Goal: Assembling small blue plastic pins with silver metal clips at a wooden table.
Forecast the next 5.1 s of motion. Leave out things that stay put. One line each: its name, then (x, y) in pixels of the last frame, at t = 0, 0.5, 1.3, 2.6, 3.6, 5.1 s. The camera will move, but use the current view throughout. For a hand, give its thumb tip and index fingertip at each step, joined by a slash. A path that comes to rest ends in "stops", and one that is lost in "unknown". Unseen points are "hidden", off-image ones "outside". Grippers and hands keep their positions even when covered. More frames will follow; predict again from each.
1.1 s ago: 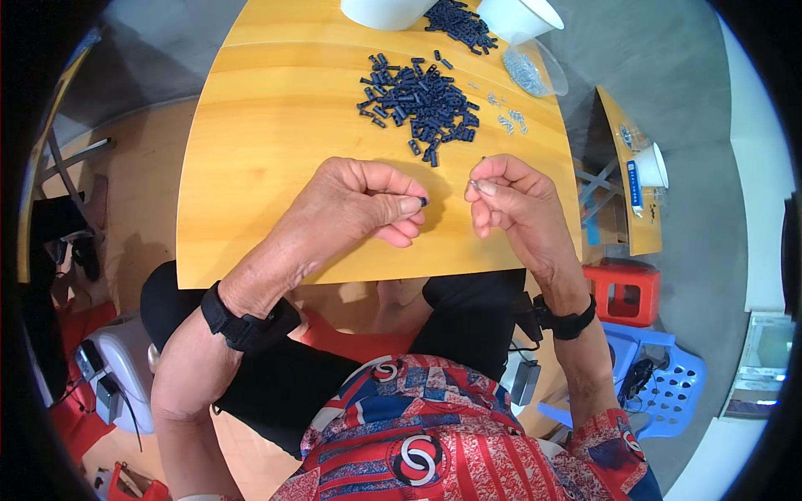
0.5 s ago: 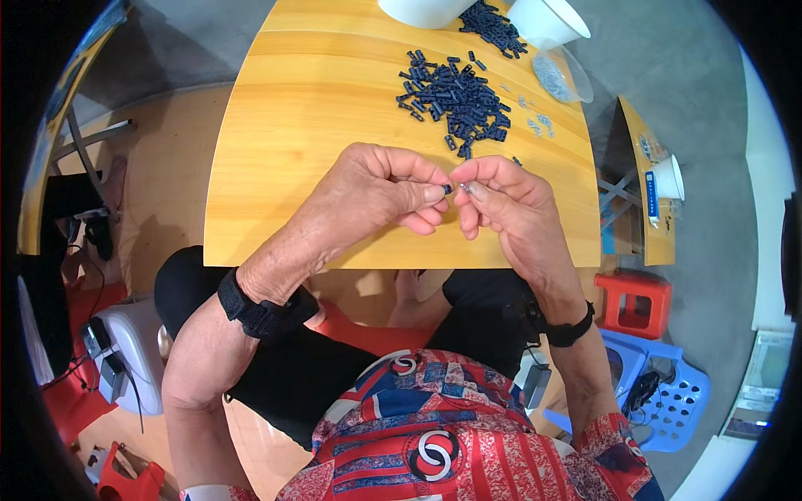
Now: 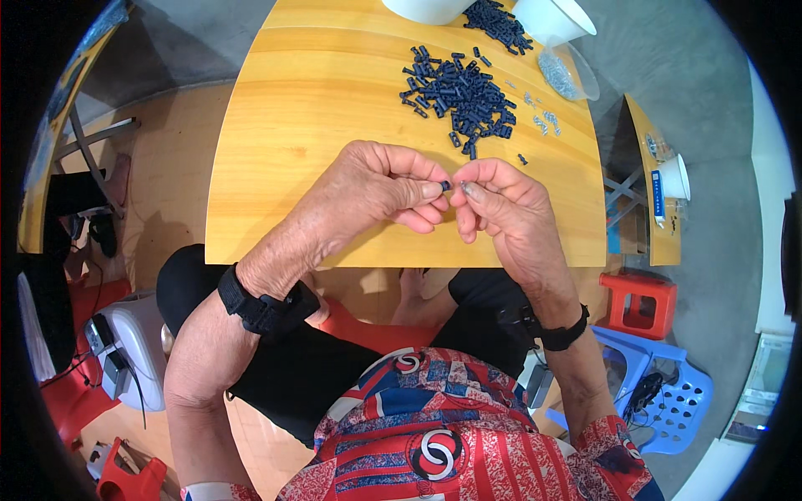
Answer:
dark blue plastic sleeve: (445, 185) (445, 189) (442, 197) (447, 202) (443, 209) (444, 194)
small silver metal clip: (464, 184) (462, 189) (446, 195) (452, 201) (446, 208) hidden
small dark blue plastic pin: (523, 159) (523, 159) (523, 159) (523, 159) (523, 159) (452, 193)
left hand: (440, 183)/(448, 183) (439, 188)/(441, 186) (442, 196)/(446, 198) (443, 203)/(449, 199) (437, 212)/(439, 210) (438, 195)/(441, 195)
right hand: (471, 187)/(458, 178) (469, 187)/(466, 179) (453, 198)/(456, 194) (463, 194)/(457, 187) (539, 167)/(536, 163) (469, 192)/(462, 188)

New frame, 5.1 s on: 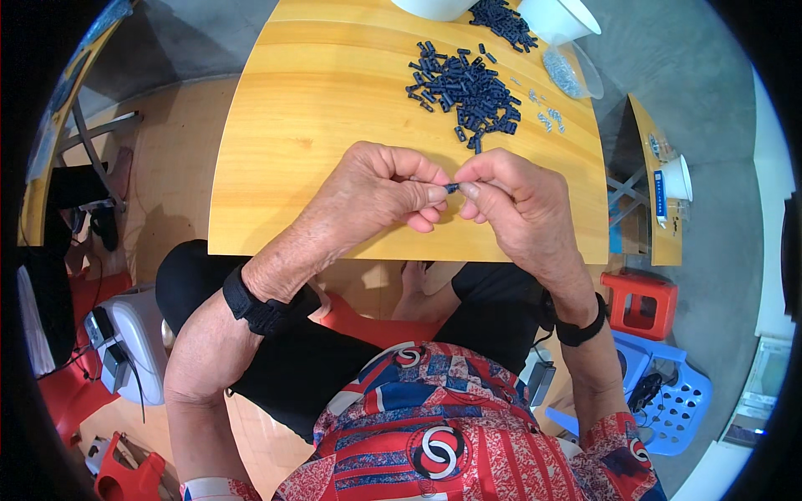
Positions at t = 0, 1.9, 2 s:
small dark blue plastic pin: (457, 187) (457, 169) (455, 168)

